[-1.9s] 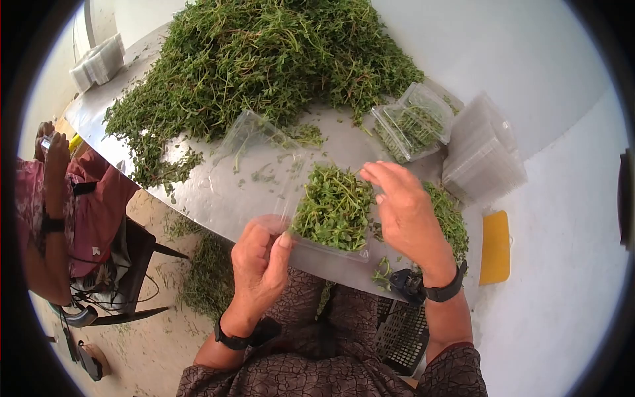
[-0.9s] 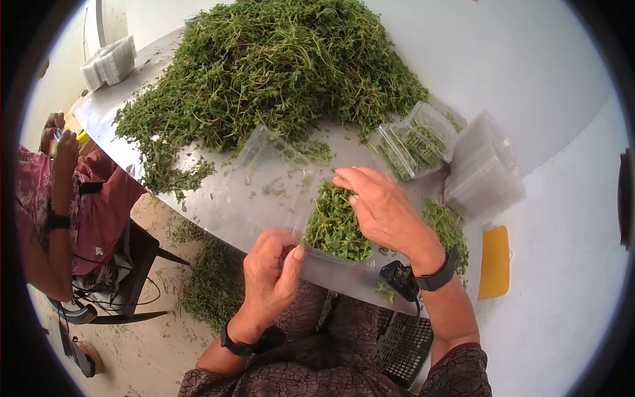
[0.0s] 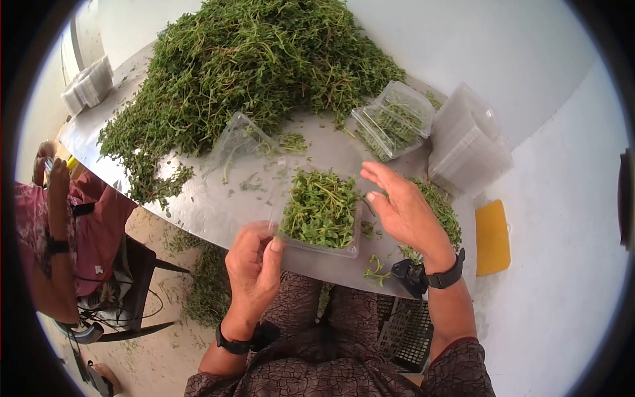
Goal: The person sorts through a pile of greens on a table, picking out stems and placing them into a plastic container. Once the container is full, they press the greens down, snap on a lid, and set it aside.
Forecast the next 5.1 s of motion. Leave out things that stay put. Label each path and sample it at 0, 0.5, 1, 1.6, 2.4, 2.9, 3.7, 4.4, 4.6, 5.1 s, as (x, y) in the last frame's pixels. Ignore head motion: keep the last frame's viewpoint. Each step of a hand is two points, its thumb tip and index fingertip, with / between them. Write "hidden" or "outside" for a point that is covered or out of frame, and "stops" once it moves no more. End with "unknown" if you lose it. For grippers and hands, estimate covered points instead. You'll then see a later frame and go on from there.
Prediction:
leafy green sprig: hidden hidden hidden hidden hidden hidden (483, 188) (414, 233) (405, 240) (389, 263)
left hand: (273, 237)/(274, 229) (274, 237)/(273, 232) (246, 234)/(236, 214) (297, 254)/(303, 241) (271, 241)/(265, 221) (261, 253)/(260, 236) (364, 283)/(372, 264) (401, 257)/(406, 242) (393, 259)/(394, 255) (383, 264)/(380, 266)
right hand: (372, 196)/(368, 165) (362, 196)/(352, 166) (372, 203)/(370, 169) (390, 227)/(390, 206) (431, 200)/(422, 181) (442, 189)/(441, 189) (491, 181)/(488, 178) (426, 224)/(423, 221) (412, 235)/(411, 232) (399, 262)/(393, 244)

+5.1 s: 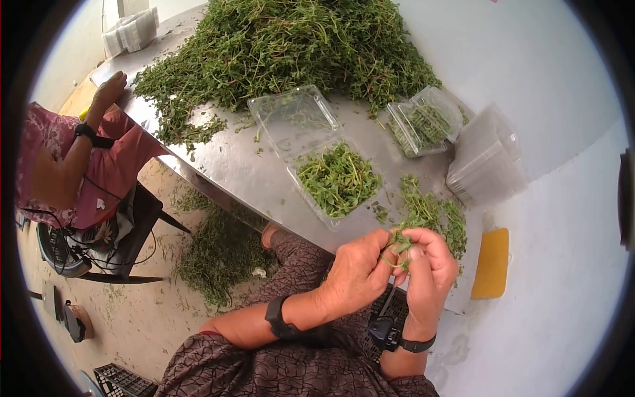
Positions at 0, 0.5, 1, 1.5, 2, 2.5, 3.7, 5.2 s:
leafy green sprig: (400, 246) (388, 253) (411, 257) (402, 254) (400, 254) (401, 279) (401, 167) hidden
left hand: (394, 246)/(390, 249) (390, 261)/(381, 253) (390, 266)/(390, 257) (382, 267)/(380, 274) (374, 276)/(371, 276) (370, 284)/(384, 278) (368, 267)/(379, 268) (402, 275)/(411, 272)
right hand: (410, 245)/(407, 227) (368, 276)/(386, 237) (393, 255)/(397, 244) (407, 244)/(398, 239) (393, 252)/(390, 242) (373, 286)/(384, 275) (383, 166)/(381, 146) (402, 254)/(382, 262)

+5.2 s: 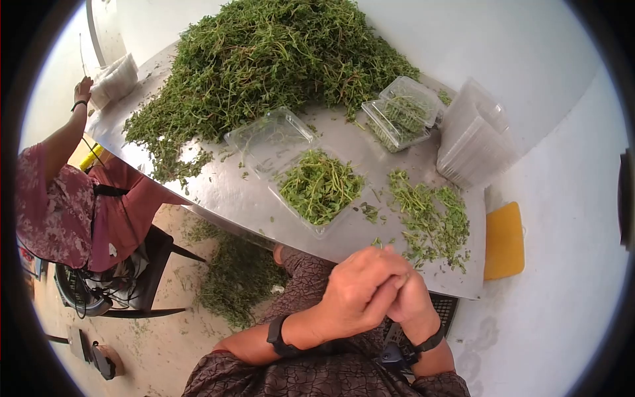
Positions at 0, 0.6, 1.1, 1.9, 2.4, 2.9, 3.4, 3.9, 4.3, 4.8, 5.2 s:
clear plastic clamshell container of greens: (307, 177) (307, 177) (307, 177) (305, 176) (300, 179) (298, 175) (310, 173) (312, 171) (312, 181) (320, 190) (322, 193)
left hand: (392, 271)/(399, 267) (272, 240)/(274, 228) (237, 174)/(224, 155) (264, 175)/(234, 148) (267, 195)/(245, 156) (269, 200)/(251, 163) (269, 205)/(260, 170) (270, 203)/(261, 168) (269, 203)/(263, 173) (273, 200)/(268, 171) (275, 205)/(268, 178)
right hand: (393, 249)/(374, 260) (447, 192)/(457, 178) (351, 230)/(359, 193) (336, 220)/(341, 190) (314, 200)/(315, 163) (290, 217)/(289, 182) (293, 222)/(295, 191) (283, 220)/(288, 192) (315, 216)/(320, 187) (353, 235)/(364, 205) (343, 251)/(350, 220)

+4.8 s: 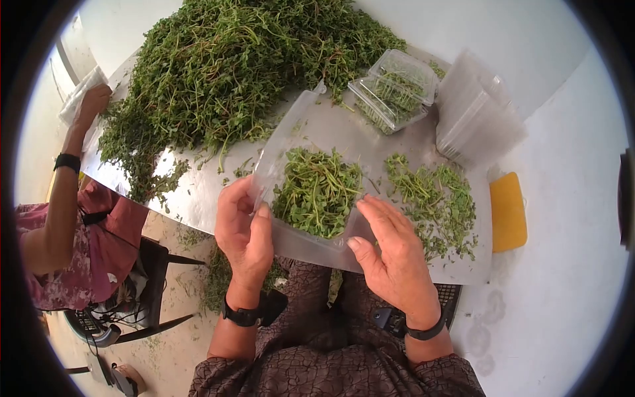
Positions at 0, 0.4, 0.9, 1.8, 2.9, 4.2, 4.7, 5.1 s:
clear plastic clamshell container of greens: (311, 191) (313, 199) (328, 203) (326, 192) (342, 222) (353, 220) stops
left hand: (259, 209)/(249, 178) (262, 216)/(249, 187) (276, 239)/(271, 210) (298, 256)/(305, 227) (279, 244)/(266, 211) (277, 215)/(283, 189) (279, 206)/(287, 185) (287, 194)/(300, 192)
right hand: (353, 241)/(362, 206) (343, 260)/(348, 226) (349, 255)/(355, 223) (373, 216)/(372, 196) (393, 198)/(385, 189) (407, 200)/(401, 186) (404, 202)/(399, 187) (400, 201)/(396, 186)

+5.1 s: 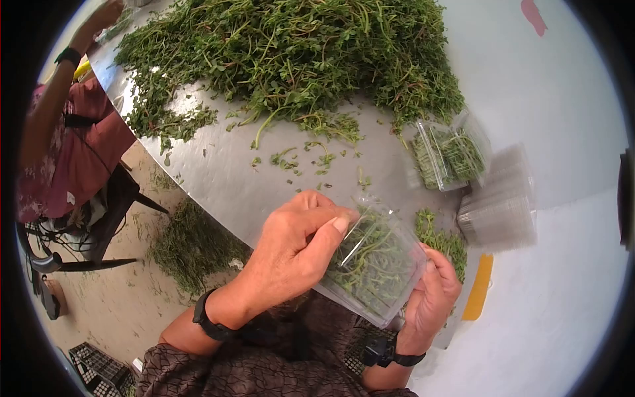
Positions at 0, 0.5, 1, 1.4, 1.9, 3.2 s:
clear plastic clamshell container of greens: (372, 263) (370, 261) (375, 264) (396, 277) (361, 263) (369, 264)
left hand: (343, 223)/(351, 221) (340, 219)/(350, 208) (320, 257)/(315, 206) (309, 258)/(322, 245) (293, 250)/(302, 245) (302, 242)/(318, 238)
right hand: (425, 262)/(426, 247) (422, 263)/(422, 249) (429, 269)/(436, 256) (438, 326)/(456, 308) (452, 261)/(464, 242) (447, 242)/(449, 228)

